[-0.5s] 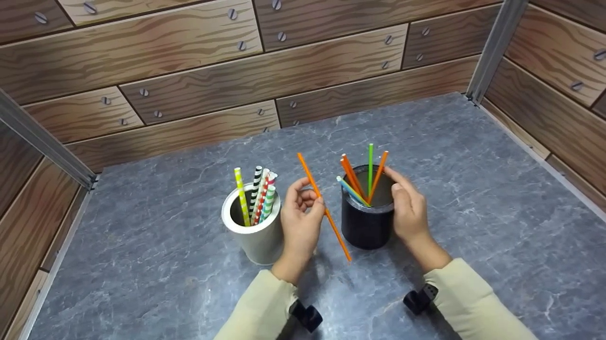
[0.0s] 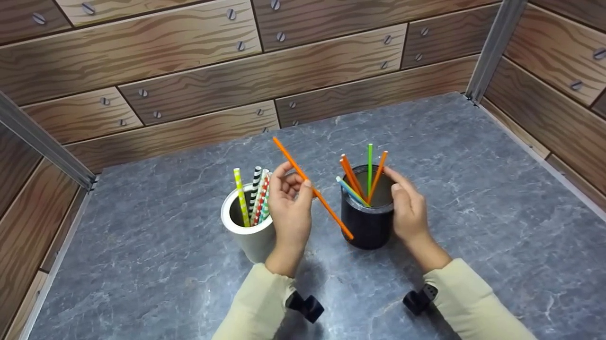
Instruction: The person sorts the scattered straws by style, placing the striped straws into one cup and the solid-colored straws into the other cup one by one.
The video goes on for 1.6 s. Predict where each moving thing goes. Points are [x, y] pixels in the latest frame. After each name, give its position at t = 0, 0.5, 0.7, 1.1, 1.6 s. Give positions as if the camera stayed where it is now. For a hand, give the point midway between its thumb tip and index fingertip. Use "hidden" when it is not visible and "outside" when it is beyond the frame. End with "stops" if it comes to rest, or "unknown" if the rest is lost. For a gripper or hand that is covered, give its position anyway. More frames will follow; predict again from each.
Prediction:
solid orange straw: [313, 189] [302, 172] [298, 166] [320, 171] [351, 175]
left hand: [312, 178] [299, 166] [296, 164] [317, 170] [351, 176]

